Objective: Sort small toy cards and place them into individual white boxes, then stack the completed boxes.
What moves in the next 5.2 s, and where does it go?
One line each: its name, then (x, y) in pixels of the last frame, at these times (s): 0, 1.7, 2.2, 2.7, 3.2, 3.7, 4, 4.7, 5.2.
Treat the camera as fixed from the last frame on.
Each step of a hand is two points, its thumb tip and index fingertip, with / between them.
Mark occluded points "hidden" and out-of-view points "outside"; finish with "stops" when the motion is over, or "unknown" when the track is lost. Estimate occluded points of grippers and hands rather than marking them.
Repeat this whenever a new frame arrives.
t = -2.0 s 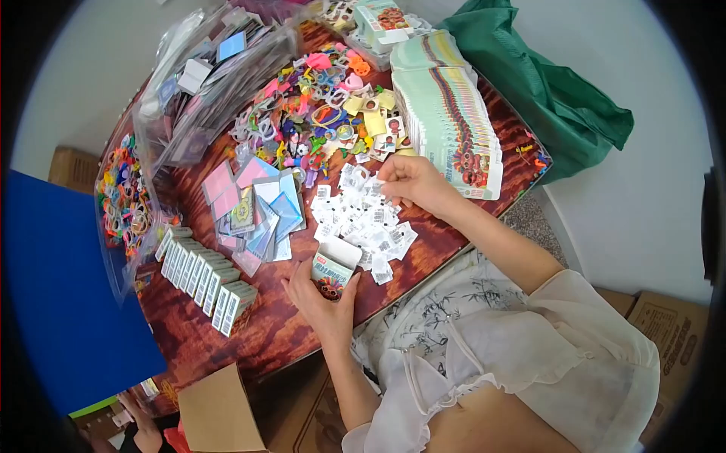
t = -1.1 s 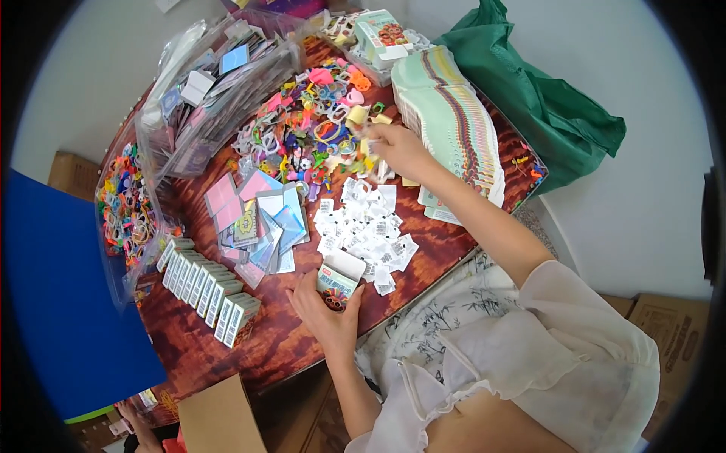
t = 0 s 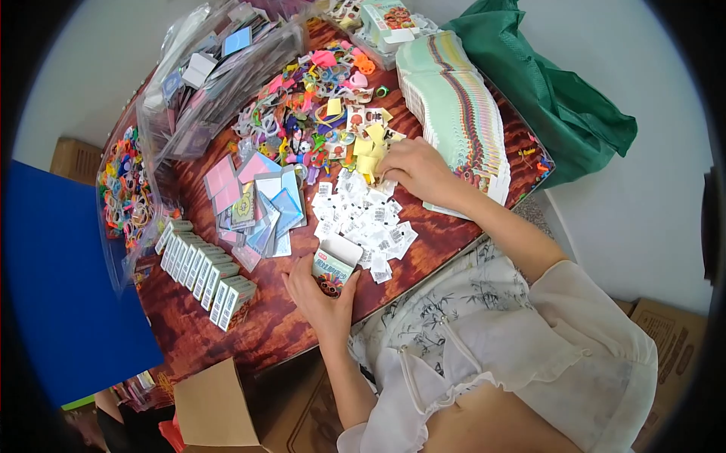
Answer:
small printed carton with cartoon figure: (332, 271) (337, 276) (328, 274) (370, 273) (390, 279) (393, 282) (391, 279) (328, 291) (247, 318)
small cartoon sticker: (382, 172) (343, 254) (330, 266) hidden hidden hidden hidden hidden hidden
left hand: (351, 274)/(313, 257) (364, 276)/(317, 256) (360, 271)/(306, 262) (364, 281)/(325, 259) (380, 285)/(355, 261) (383, 287)/(346, 257) (381, 287)/(344, 258) (318, 301)/(297, 280) (256, 309)/(239, 296)
right hand: (389, 178)/(385, 173) (354, 255)/(355, 243) (350, 263)/(341, 249) (377, 250)/(369, 242) (387, 261)/(382, 254) (382, 258)/(380, 252) (394, 255)/(384, 250) (400, 256)/(387, 247) (477, 189)/(479, 158)

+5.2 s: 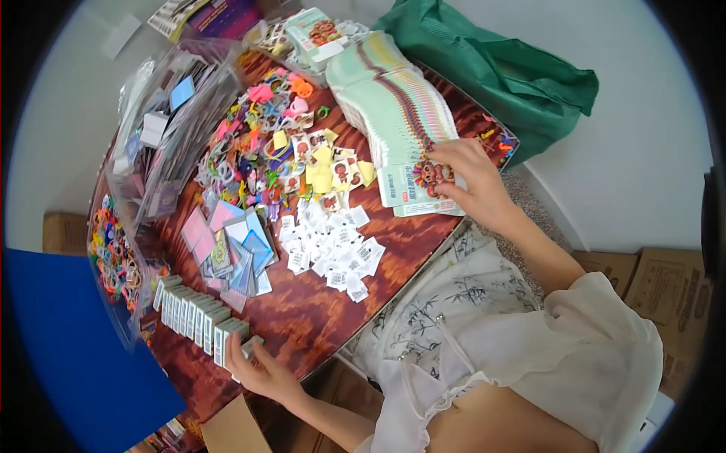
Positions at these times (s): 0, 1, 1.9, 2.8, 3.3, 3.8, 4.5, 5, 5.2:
small printed carton with cartoon figure: (422, 180) hidden (378, 295) (395, 300) (396, 302) (331, 287) (297, 297) (302, 297) (306, 299)
blue card in clear sleeve: (258, 249) (258, 249) (258, 249) (258, 249) (258, 249) (258, 249) (267, 250) (289, 250) (312, 277)
left hand: (253, 342)/(235, 334) (432, 329)/(423, 285) (372, 304)/(369, 276) (384, 310)/(345, 291) (385, 310)/(344, 285) (358, 313)/(301, 288) (320, 297)/(273, 292) (327, 298)/(278, 291) (333, 299)/(284, 288)
right hand: (440, 187)/(435, 156) (425, 323)/(407, 317) (381, 270)/(369, 268) (389, 285)/(386, 279) (393, 280)/(387, 274) (345, 251)/(341, 246) (274, 239)/(256, 226) (300, 226)/(302, 222) (315, 259)/(314, 253)

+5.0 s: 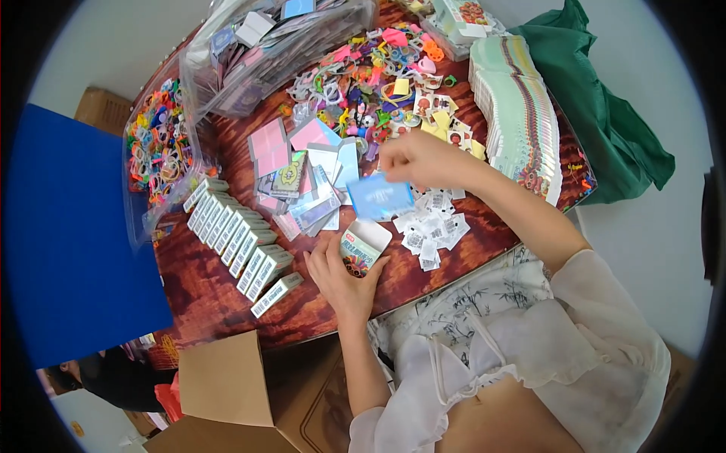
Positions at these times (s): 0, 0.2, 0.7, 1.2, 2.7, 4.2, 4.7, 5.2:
small printed carton with cartoon figure: (361, 250) (365, 254) (367, 250) (368, 248) (362, 252) (362, 247) (363, 252) (375, 260)
blue card in clear sleeve: (380, 196) (392, 232) hidden hidden hidden hidden hidden hidden
thin beige toy ring: hidden hidden hidden hidden (397, 101) (381, 94) (369, 225) (374, 242)
small blue and yellow toy: hidden hidden hidden (383, 157) (374, 237) hidden hidden hidden
left hand: (381, 260)/(337, 236) (388, 263)/(346, 235) (389, 257)/(347, 236) (388, 255)/(346, 233) (387, 257)/(345, 234) (380, 256)/(341, 234) (387, 259)/(341, 235) (401, 261)/(354, 240)
right hand: (391, 177)/(394, 174) (393, 216)/(394, 209) (394, 162)/(385, 157) (392, 155)/(389, 149) (385, 243)/(375, 233) (387, 91)/(387, 90) (382, 221)/(376, 218) (389, 252)/(387, 246)

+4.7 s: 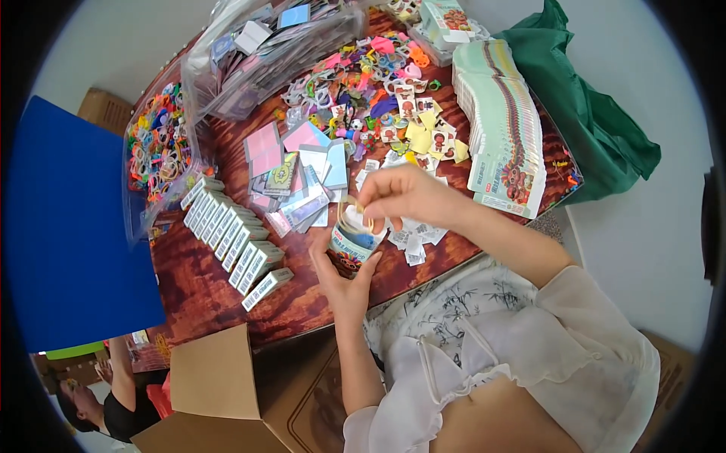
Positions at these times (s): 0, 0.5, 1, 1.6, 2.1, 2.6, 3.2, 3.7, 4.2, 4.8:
small printed carton with cartoon figure: (352, 248) (362, 255) (364, 253) (357, 260) (387, 246) (367, 270) (391, 253) (416, 267) (420, 273) (422, 278)
blue card in clear sleeve: hidden hidden (373, 245) hidden hidden (371, 270) (384, 243) (405, 249) hidden hidden
thin beige toy ring: (355, 217) (360, 235) (356, 239) hidden hidden (364, 273) hidden hidden hidden hidden
left hand: (375, 255)/(331, 232) (389, 257)/(343, 236) (394, 258)/(339, 239) (388, 272)/(328, 254) (405, 264)/(351, 240) (400, 281)/(342, 260) (401, 266)/(358, 246) (404, 278)/(381, 253) (408, 282)/(383, 260) (409, 284)/(385, 257)
right hand: (367, 214)/(362, 211) (375, 245)/(374, 240) (349, 141)/(354, 139) (353, 88)/(355, 88) (409, 101)/(405, 96) (394, 134)/(397, 131) (413, 245)/(403, 220) (429, 248)/(414, 234) (424, 265)/(422, 256) (427, 261)/(421, 255)

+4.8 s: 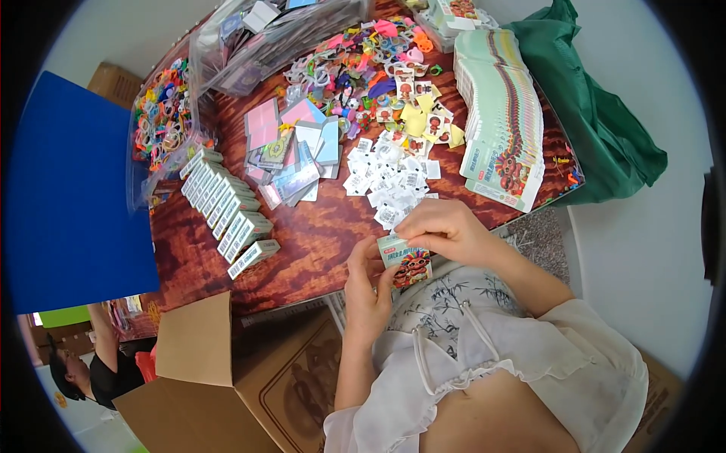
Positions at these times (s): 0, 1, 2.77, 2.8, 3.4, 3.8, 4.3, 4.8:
small printed carton with cartoon figure: (406, 262) (269, 250) (263, 254) stops
small printed carton with cartoon figure: (503, 171) (503, 171) (410, 236) (405, 240) (414, 251) (416, 251) (418, 260) (412, 268)
left hand: (392, 267)/(370, 237) (274, 264)/(240, 246) (434, 262)/(433, 240) (427, 260)/(427, 240) (395, 261)/(386, 239) (398, 268)/(383, 237) (398, 274)/(371, 234) (395, 272)/(391, 241)
right hand: (411, 245)/(405, 238) (415, 246)/(409, 239) (439, 226)/(423, 224) (433, 223)/(415, 222) (422, 232)/(421, 209) (424, 221)/(418, 215) (414, 238)/(416, 230) (422, 248)/(413, 238)

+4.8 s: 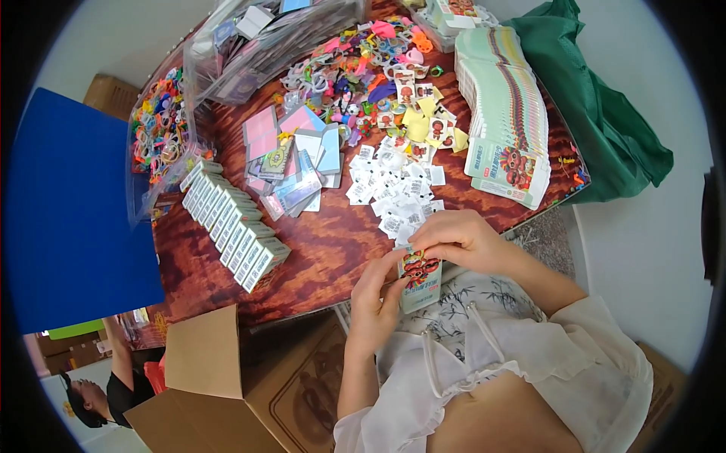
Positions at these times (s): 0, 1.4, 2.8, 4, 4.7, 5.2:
small printed carton with cartoon figure: (419, 279) (345, 255) (350, 252) (347, 238) stops
pastel card in clear sleeve: (329, 151) (376, 201) hidden hidden hidden hidden
left hand: (402, 280)/(396, 249) (358, 281)/(332, 244) (371, 266)/(333, 234) (365, 248)/(328, 226) (370, 249)/(331, 226) (371, 245)/(331, 221)
right hand: (428, 257)/(419, 247) (398, 179)/(396, 170) (399, 228)/(396, 223) (400, 161)/(401, 157) (351, 150)/(356, 146) (358, 227)/(366, 222)

